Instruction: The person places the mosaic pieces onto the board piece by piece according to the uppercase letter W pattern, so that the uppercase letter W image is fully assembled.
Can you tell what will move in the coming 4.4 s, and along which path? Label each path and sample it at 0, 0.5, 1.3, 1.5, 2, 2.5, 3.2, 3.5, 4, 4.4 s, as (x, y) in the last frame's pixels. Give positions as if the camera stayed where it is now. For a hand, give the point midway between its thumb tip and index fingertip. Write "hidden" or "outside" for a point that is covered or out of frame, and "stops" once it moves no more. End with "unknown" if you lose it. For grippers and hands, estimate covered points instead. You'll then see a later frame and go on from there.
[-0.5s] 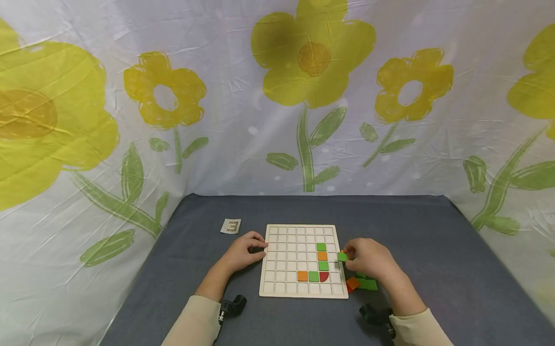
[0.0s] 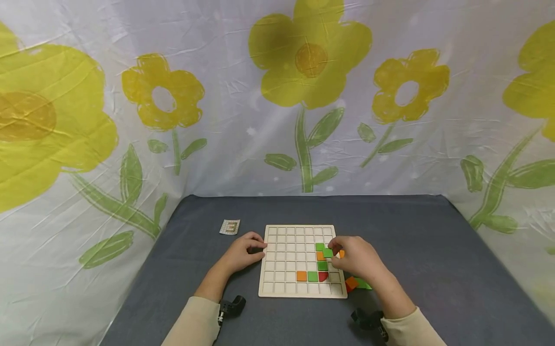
green square tile: (328, 253) (310, 254) (305, 265) stops
right hand: (324, 253) (307, 254) (301, 263) (300, 264) (298, 266) (299, 266) (296, 271) (296, 271) (317, 251) (336, 246)

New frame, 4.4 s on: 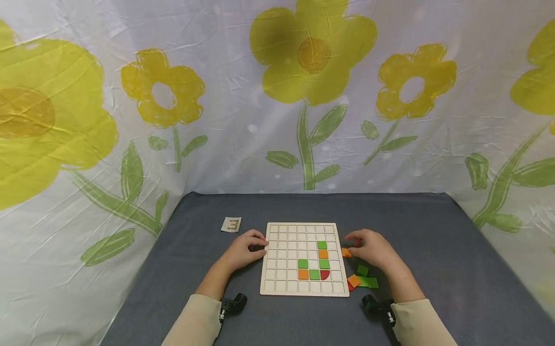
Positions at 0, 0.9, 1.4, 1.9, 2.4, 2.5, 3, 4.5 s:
orange square tile: (346, 253) (347, 250) (340, 240) (317, 243) (303, 252) stops
right hand: (338, 245) (343, 250) (336, 241) (315, 245) (301, 251) (300, 252) (299, 252) (295, 252)

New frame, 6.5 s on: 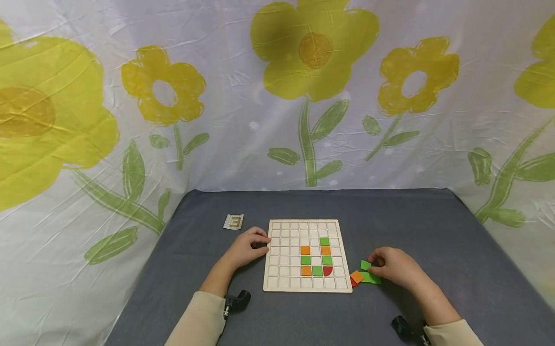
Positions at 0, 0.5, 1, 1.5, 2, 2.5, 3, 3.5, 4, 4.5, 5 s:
green square tile: (366, 265) (366, 265) (362, 257) (336, 253) (308, 260) (295, 266) stops
right hand: (360, 265) (362, 266) (358, 259) (333, 254) (308, 260) (294, 265) (293, 269) (294, 268) (308, 267) (328, 267) (347, 278)

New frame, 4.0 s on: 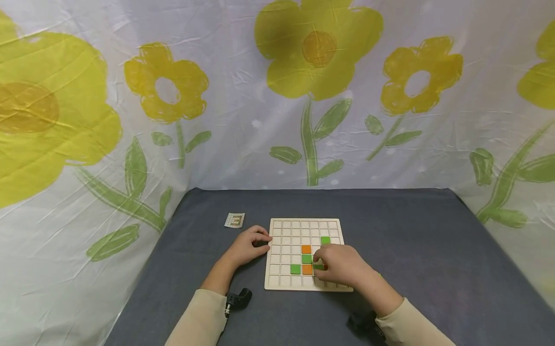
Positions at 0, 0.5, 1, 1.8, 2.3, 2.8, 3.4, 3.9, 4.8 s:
orange square tile: hidden hidden (357, 276) (361, 264) hidden hidden (363, 263) stops
red quarter-circle tile: (355, 281) (355, 281) (355, 281) (355, 281) (356, 278) (358, 279) (359, 281) (353, 263) (303, 260)
right hand: (309, 266) (329, 266) (348, 277) (354, 267) (350, 277) (352, 281) (357, 281) (349, 266) (302, 262)

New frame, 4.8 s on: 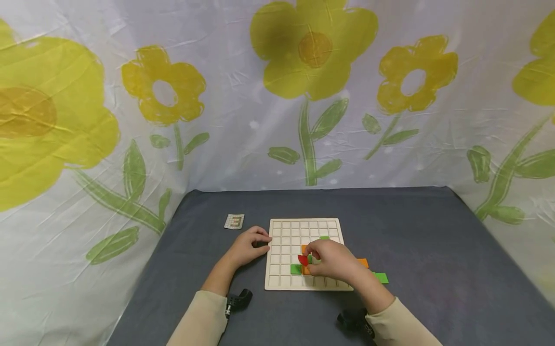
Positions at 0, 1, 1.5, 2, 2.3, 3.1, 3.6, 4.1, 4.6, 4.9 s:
red quarter-circle tile: (303, 259) (284, 269) stops
right hand: (302, 262) (283, 270) (282, 268) (283, 266) (291, 262) (338, 266) (363, 278) stops

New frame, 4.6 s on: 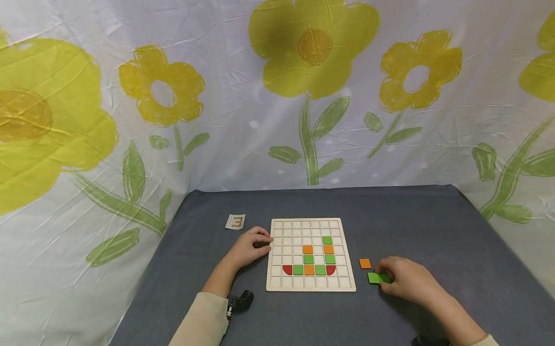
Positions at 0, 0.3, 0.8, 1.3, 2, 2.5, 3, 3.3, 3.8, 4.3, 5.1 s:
green square tile: (374, 278) (372, 276) (355, 260) (329, 250) (294, 251) (288, 258) stops
right hand: (371, 279) (369, 275) (353, 260) (327, 251) (293, 251) (286, 256) (284, 257) (285, 256) (309, 252) (340, 258) (361, 265)

